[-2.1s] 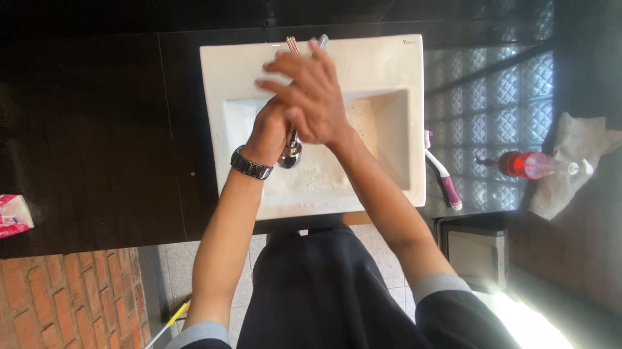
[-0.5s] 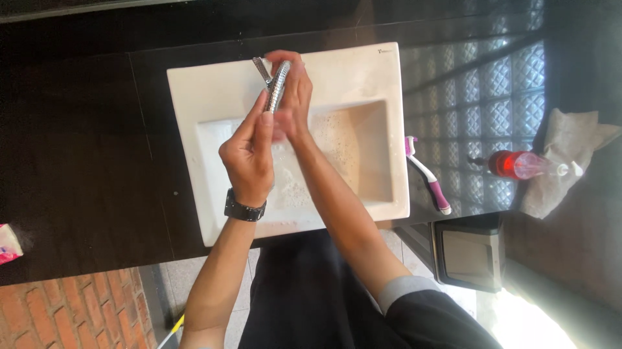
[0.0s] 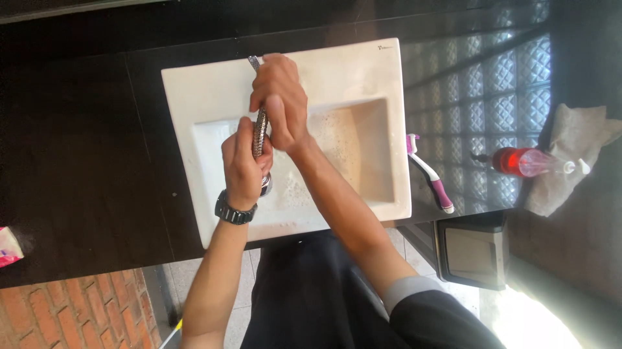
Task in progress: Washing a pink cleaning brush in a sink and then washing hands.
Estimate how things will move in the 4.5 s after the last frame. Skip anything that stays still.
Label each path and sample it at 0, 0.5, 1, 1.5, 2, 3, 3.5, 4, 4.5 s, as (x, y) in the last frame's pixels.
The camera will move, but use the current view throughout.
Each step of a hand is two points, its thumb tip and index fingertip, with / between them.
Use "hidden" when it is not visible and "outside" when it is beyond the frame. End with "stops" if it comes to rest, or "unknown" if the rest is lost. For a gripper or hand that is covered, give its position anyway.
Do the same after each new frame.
left hand: (243, 120)/(262, 153) (255, 130)/(259, 131) (274, 154)/(282, 163) (283, 167)/(288, 163) (264, 118)/(288, 118) (276, 68)/(291, 52) (272, 123)/(276, 96) (259, 152)/(280, 146) (265, 160)/(275, 154)
right hand: (274, 92)/(261, 103) (291, 149)/(284, 137) (298, 148)/(292, 172) (293, 161)/(289, 167) (334, 111)/(314, 136) (305, 79)/(300, 41) (295, 149)/(294, 104) (299, 150)/(277, 150) (298, 158)/(285, 154)

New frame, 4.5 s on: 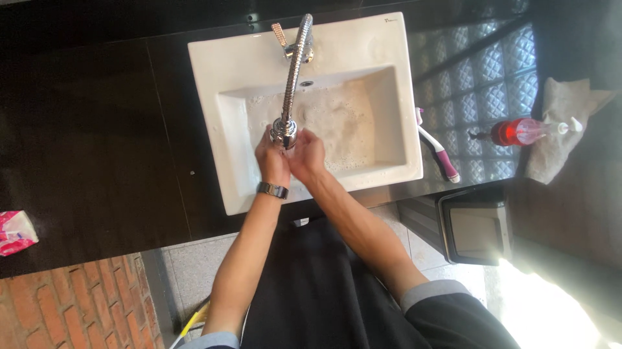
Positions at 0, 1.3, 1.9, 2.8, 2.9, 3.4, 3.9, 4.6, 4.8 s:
left hand: (270, 129)/(279, 125) (271, 31)/(288, 58) (269, 132)/(272, 125) (256, 169)/(254, 161) (264, 185)/(263, 179) (300, 193)/(288, 185) (344, 196)/(354, 179) (368, 195)/(365, 185) (371, 192)/(364, 186)
right hand: (302, 130)/(289, 125) (304, 15)/(275, 32) (294, 126)/(278, 127) (297, 137)/(280, 133) (302, 133)/(283, 127) (324, 175)/(316, 180) (365, 190)/(374, 172) (382, 189)/(404, 165) (380, 157)/(415, 132)

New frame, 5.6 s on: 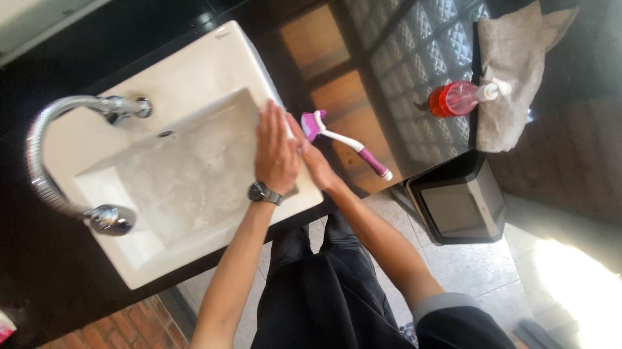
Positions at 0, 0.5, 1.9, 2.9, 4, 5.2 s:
left hand: (294, 137)/(278, 107) (289, 117)/(263, 92) (158, 187)/(164, 181) (112, 195)/(98, 168) (210, 191)/(207, 176) (219, 184)/(200, 167)
right hand: (302, 143)/(290, 116) (283, 95)/(272, 79) (167, 177)/(158, 180) (68, 217)/(63, 188) (223, 178)/(223, 157) (220, 148)/(210, 135)

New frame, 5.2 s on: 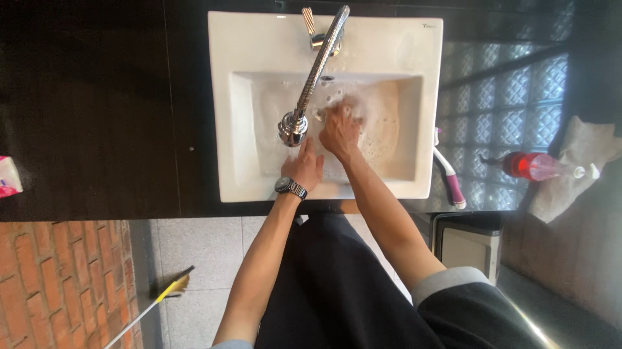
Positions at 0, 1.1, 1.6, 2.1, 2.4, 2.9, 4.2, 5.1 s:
left hand: (321, 157)/(308, 136) (258, 124)/(276, 116) (258, 113)/(274, 113) (281, 91)/(304, 107) (269, 114)/(297, 121) (298, 107)/(303, 100) (319, 89)/(321, 88) (277, 131)/(276, 123)
right hand: (329, 127)/(323, 113) (292, 126)/(282, 119) (322, 115)/(306, 114) (302, 99)/(291, 110) (325, 113)/(315, 127) (329, 89)/(310, 89) (334, 67)/(320, 67) (296, 110)/(282, 111)

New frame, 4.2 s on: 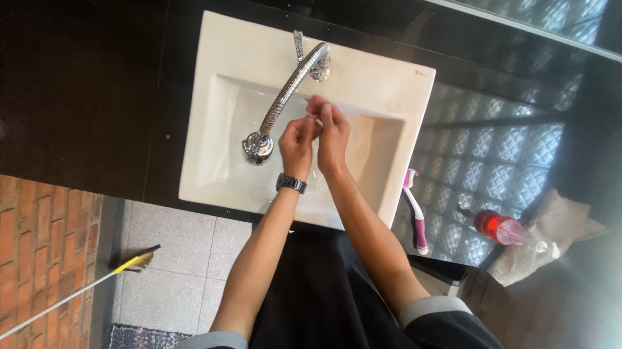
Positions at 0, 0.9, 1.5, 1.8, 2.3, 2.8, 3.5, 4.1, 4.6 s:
left hand: (309, 121)/(312, 120) (260, 150)/(263, 142) (315, 96)/(317, 81) (313, 95)/(313, 65) (297, 113)/(290, 78) (300, 153)/(307, 132) (275, 181)/(269, 155) (252, 153)/(251, 143) (247, 152)/(259, 151)
right hand: (326, 105)/(314, 101) (285, 133)/(271, 132) (359, 70)/(335, 68) (344, 74)/(338, 65) (334, 105)/(345, 79) (322, 136)/(321, 115) (316, 184)/(334, 170) (258, 153)/(262, 147) (295, 170)/(298, 171)

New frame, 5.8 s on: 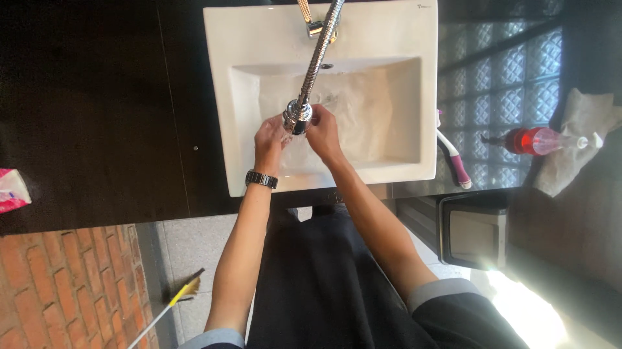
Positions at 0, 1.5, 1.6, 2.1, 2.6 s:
left hand: (283, 120)/(285, 117) (281, 198)/(272, 180) (289, 198)/(278, 180) (284, 203)/(271, 183) (258, 190)/(283, 174)
right hand: (303, 119)/(302, 113) (368, 172)/(365, 169) (361, 174)/(358, 171) (336, 198)/(350, 185) (310, 180)/(315, 172)

